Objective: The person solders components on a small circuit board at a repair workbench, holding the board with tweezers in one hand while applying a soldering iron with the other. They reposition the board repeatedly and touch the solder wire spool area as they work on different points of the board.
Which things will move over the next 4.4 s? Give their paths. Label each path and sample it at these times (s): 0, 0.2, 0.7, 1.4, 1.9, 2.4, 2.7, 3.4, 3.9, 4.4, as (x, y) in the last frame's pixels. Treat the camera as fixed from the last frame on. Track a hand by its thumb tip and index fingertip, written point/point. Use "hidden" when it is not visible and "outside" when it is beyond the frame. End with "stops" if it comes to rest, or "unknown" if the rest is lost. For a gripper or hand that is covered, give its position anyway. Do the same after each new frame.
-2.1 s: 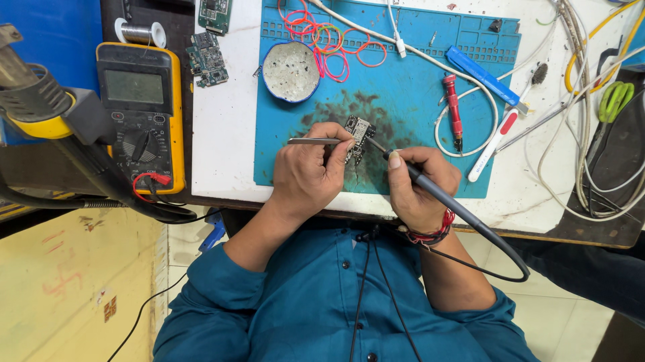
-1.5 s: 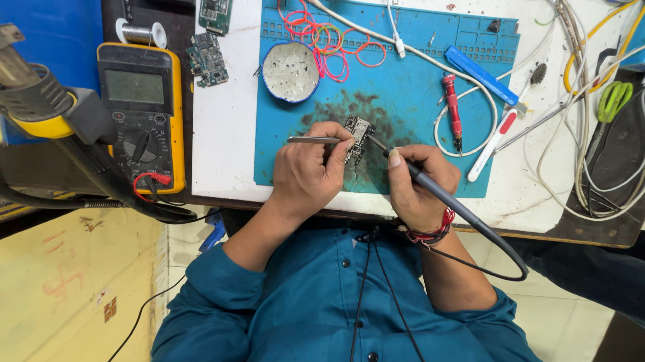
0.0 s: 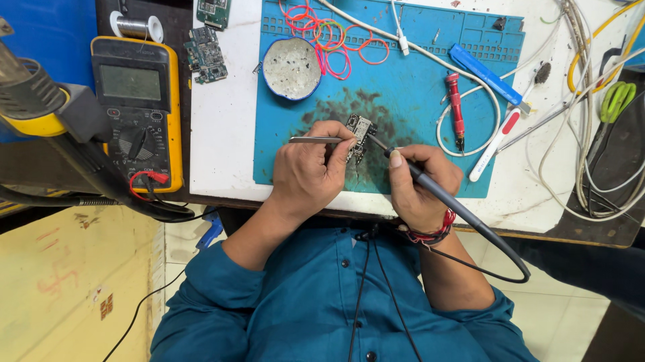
small circuit board with silver shield: (359, 136) (359, 136) (359, 136) (357, 136) (358, 136) (357, 136) (357, 137) (345, 134) (348, 141) (355, 147)
metal tweezers: (324, 140) (323, 140) (323, 140) (321, 138) (322, 138) (322, 138) (321, 139) (283, 136) (281, 139) (308, 122)
gray soldering iron: (433, 187) (434, 187) (434, 188) (433, 187) (432, 187) (432, 187) (432, 187) (382, 187) (378, 184) (422, 187)
left hand: (353, 140)/(346, 138) (353, 139)/(345, 137) (353, 139)/(346, 137) (352, 139)/(345, 138) (352, 139)/(346, 139) (352, 138)/(346, 138) (352, 139)/(345, 139) (324, 135)/(321, 125) (318, 142)/(313, 129) (343, 124)/(341, 120)
right hand: (397, 152)/(402, 152) (398, 152)/(402, 152) (396, 152)/(402, 152) (395, 151)/(400, 151) (395, 150)/(400, 151) (395, 151)/(400, 152) (394, 151)/(399, 151) (363, 144)/(371, 126) (364, 144)/(373, 119) (391, 148)/(402, 137)

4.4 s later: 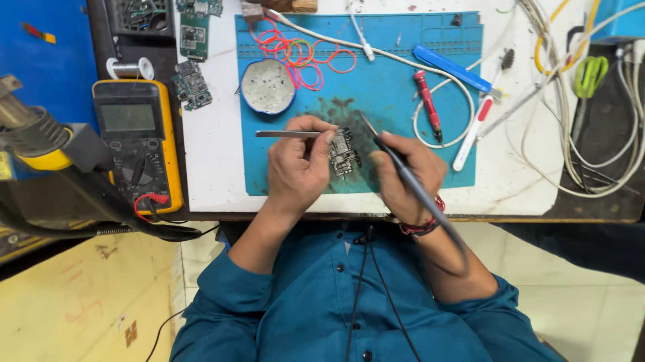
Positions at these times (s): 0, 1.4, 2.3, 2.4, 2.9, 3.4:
metal tweezers: (295, 134) (310, 138) (318, 137) (318, 137) (318, 138) (272, 150)
gray soldering iron: (411, 182) (419, 179) (422, 189) stops
left hand: (328, 132)/(326, 128) (340, 135)/(335, 133) (342, 135)/(338, 134) (342, 135)/(337, 133) (344, 135)/(339, 134) (310, 129)/(304, 115)
right hand: (377, 149)/(386, 136) (391, 143)/(401, 135) (382, 159)/(386, 157) stops

